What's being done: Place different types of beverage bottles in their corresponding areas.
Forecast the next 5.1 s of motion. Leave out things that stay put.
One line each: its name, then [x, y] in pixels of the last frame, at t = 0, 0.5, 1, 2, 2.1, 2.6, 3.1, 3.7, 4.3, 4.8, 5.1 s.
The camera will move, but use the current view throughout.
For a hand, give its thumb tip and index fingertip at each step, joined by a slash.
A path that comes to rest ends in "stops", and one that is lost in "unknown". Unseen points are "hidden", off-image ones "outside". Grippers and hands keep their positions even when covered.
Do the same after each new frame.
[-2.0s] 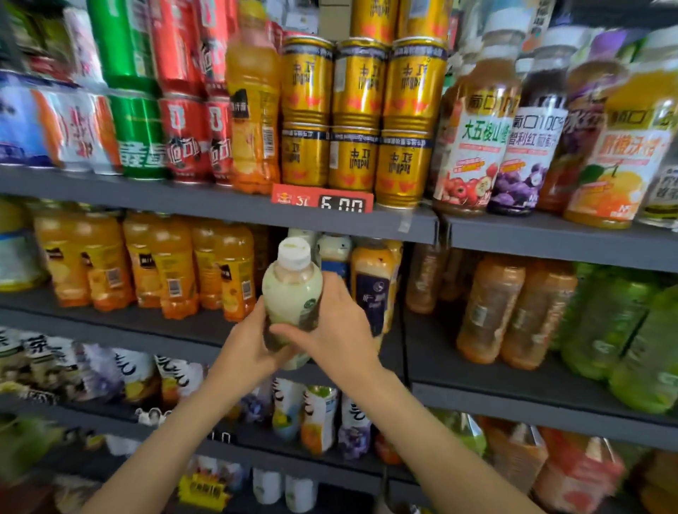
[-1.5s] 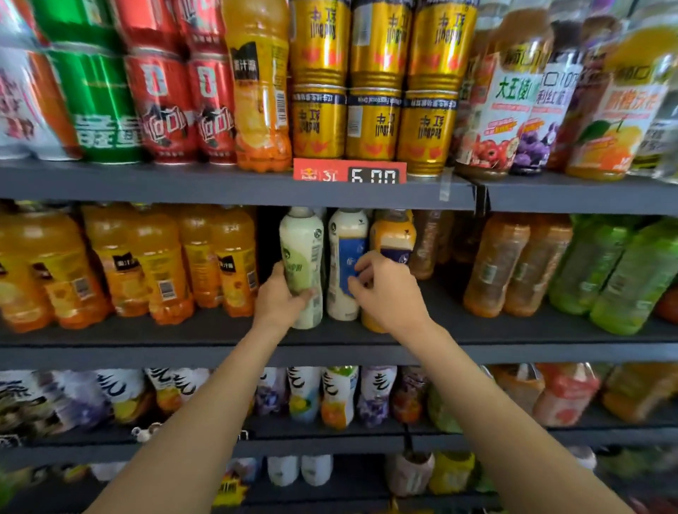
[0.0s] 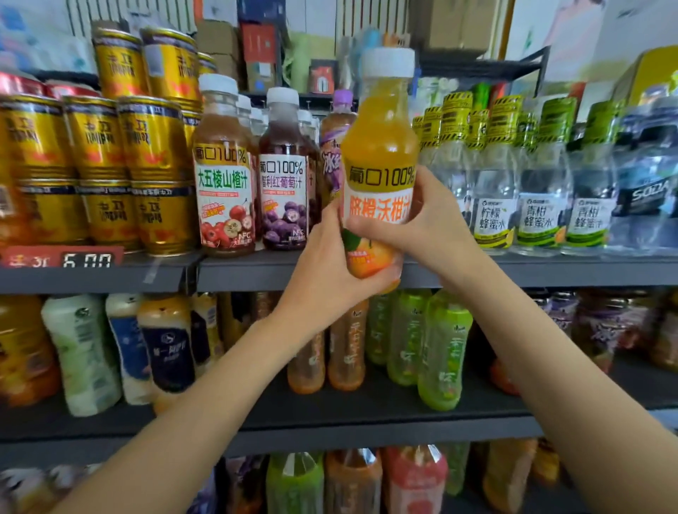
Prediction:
orange juice bottle with white cap: [379, 170] [452, 157] [422, 162] [348, 175] [353, 172] [345, 188] stops
purple-label iced tea bottle: [336, 146] [338, 164] [338, 159] [292, 165] [295, 160] [405, 254] [561, 360] [577, 344] [541, 344] [515, 326] [515, 336]
purple-label iced tea bottle: hidden hidden hidden hidden hidden hidden hidden [508, 328] [477, 312] hidden hidden
left hand: [401, 264]/[356, 196] [351, 195]/[330, 171] [359, 189]/[313, 161] [325, 199]/[290, 165] [325, 204]/[285, 164] [425, 329]/[388, 239] [592, 405]/[536, 348] [529, 369]/[486, 344] [491, 346]/[463, 331] [517, 380]/[497, 351] [587, 377]/[581, 352]
right hand: [342, 225]/[377, 182] [411, 171]/[449, 161] [386, 174]/[435, 160] [323, 186]/[364, 180] [336, 177]/[368, 183] [402, 221]/[378, 223] [570, 385]/[548, 360] [557, 358]/[566, 331] [530, 372]/[543, 352] [519, 364]/[523, 368] [632, 378]/[633, 380]

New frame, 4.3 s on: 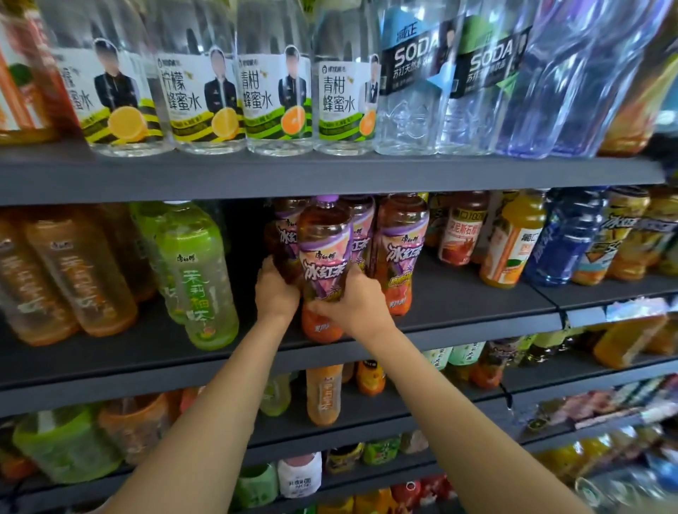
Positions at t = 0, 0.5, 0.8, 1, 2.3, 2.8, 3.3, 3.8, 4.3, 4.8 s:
purple-label iced tea bottle: [323, 270] [304, 250] [301, 259] stops
orange juice bottle with white cap: [513, 238] [513, 238] [513, 238] [513, 238] [187, 147] outside outside outside stops
left hand: [297, 273]/[275, 258] [300, 311]/[288, 280] [352, 305]/[351, 278] [436, 306]/[439, 277] [225, 224]/[142, 145] outside outside outside [428, 251]/[445, 229] [461, 260]/[461, 238]
right hand: [307, 302]/[338, 277] [309, 293]/[319, 296] [408, 302]/[415, 303] [497, 296]/[504, 296] [60, 211]/[158, 102] outside outside outside [544, 201]/[545, 181] [464, 225]/[502, 187]

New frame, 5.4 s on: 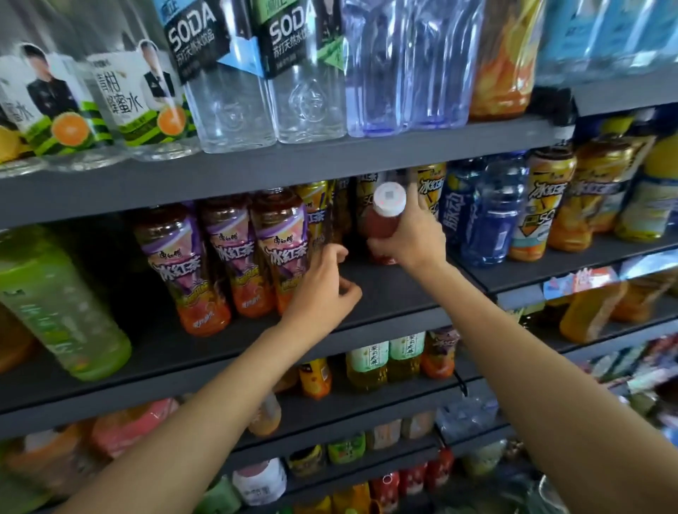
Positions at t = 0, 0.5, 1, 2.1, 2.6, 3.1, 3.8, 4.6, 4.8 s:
red pomegranate juice bottle: [383, 220] [196, 268] outside outside outside hidden hidden hidden hidden
white-capped iced tea bottle: [429, 193] [429, 193] [429, 193] [429, 193] [427, 199] [425, 205] [410, 222] [398, 236] [412, 221]
left hand: [357, 283]/[350, 250] [219, 352]/[209, 295] outside outside [195, 299]/[222, 266] [377, 264]/[376, 246] [410, 255]/[380, 236] [430, 264]/[400, 233] [422, 254]/[395, 228]
right hand: [370, 239]/[404, 185] [80, 297]/[107, 179] outside outside [293, 210]/[294, 214] [416, 230]/[444, 201] [404, 259]/[419, 240] [395, 287]/[424, 262] [405, 259]/[430, 243]

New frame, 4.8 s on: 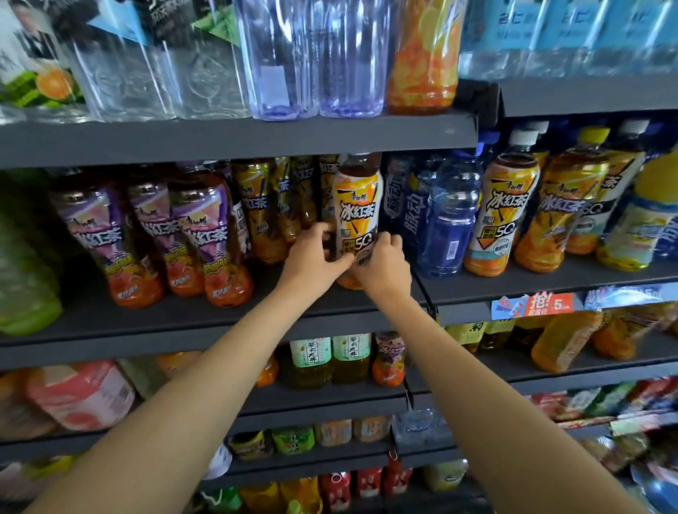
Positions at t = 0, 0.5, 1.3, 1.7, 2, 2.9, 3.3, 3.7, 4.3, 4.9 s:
white-capped iced tea bottle: [357, 217] [371, 202] [373, 204] [373, 204] [373, 204] hidden hidden hidden hidden hidden
white-capped iced tea bottle: [502, 208] [502, 208] [503, 194] [487, 208] [495, 213] [382, 223] stops
yellow-capped iced tea bottle: [563, 203] [563, 203] [563, 203] [563, 203] [563, 203] [563, 203] [567, 189] [538, 202] [421, 240] [310, 231]
left hand: [353, 253]/[333, 223] [228, 277]/[222, 252] [362, 252]/[368, 230] [467, 258]/[463, 238] [515, 260]/[481, 209] [391, 226]/[360, 196] [473, 231]/[466, 210] [526, 239]/[520, 210] [470, 263]/[427, 242] [313, 259]/[289, 225]
right hand: [341, 257]/[375, 243] [356, 234]/[385, 226] [467, 236]/[512, 224] [478, 242]/[498, 227] [481, 255]/[497, 233] [370, 263]/[393, 247] [553, 212]/[577, 193] [532, 230]/[554, 221] [446, 280]/[437, 248] [305, 269]/[321, 247]

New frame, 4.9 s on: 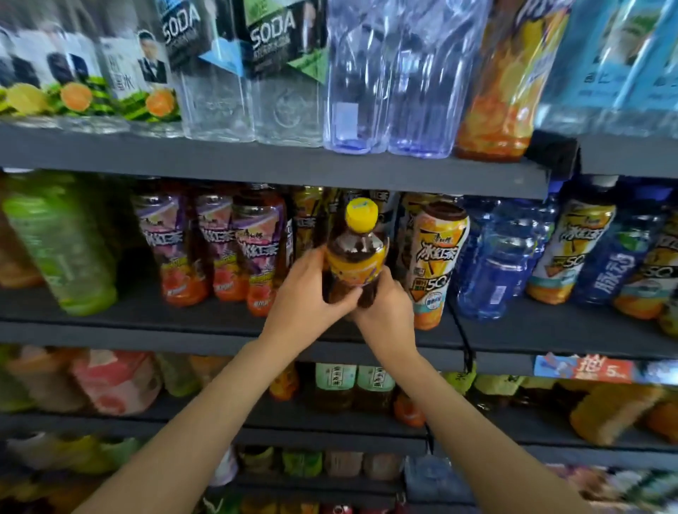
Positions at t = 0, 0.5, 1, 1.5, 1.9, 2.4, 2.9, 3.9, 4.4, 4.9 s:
yellow-capped iced tea bottle: [356, 256] [352, 246] [312, 244] stops
yellow drink bottle with blue label: outside outside outside outside outside outside outside [286, 302] [62, 303] outside
left hand: [357, 285]/[338, 249] [269, 281]/[244, 253] [269, 284]/[239, 258] [420, 292]/[418, 264] [612, 295]/[616, 273] [664, 307]/[663, 280] outside/[642, 272] [325, 355]/[283, 307] [101, 330]/[80, 284] outside
right hand: [345, 293]/[365, 273] [332, 270]/[367, 256] [296, 273]/[325, 257] [499, 265]/[510, 241] outside outside [658, 305]/outside [284, 352]/[299, 288] [58, 328]/[83, 282] outside

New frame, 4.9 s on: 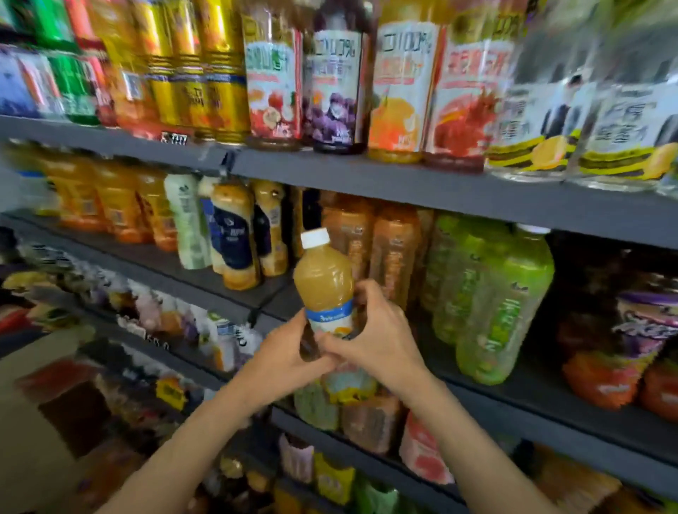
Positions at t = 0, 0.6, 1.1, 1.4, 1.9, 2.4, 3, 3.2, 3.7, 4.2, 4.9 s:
yellow drink bottle with blue label: [332, 313] [113, 221] outside [16, 180] [18, 170] hidden hidden hidden hidden hidden hidden
left hand: [347, 354]/[343, 311] [137, 240]/[130, 224] [15, 193]/outside [39, 197]/[26, 194] [42, 188]/[41, 181] [223, 258]/[227, 241] outside outside outside outside unknown
right hand: [313, 333]/[342, 293] [146, 230]/[155, 220] [53, 214]/[62, 206] [52, 202]/[61, 195] [82, 209]/[92, 201] [229, 305]/[262, 294] unknown

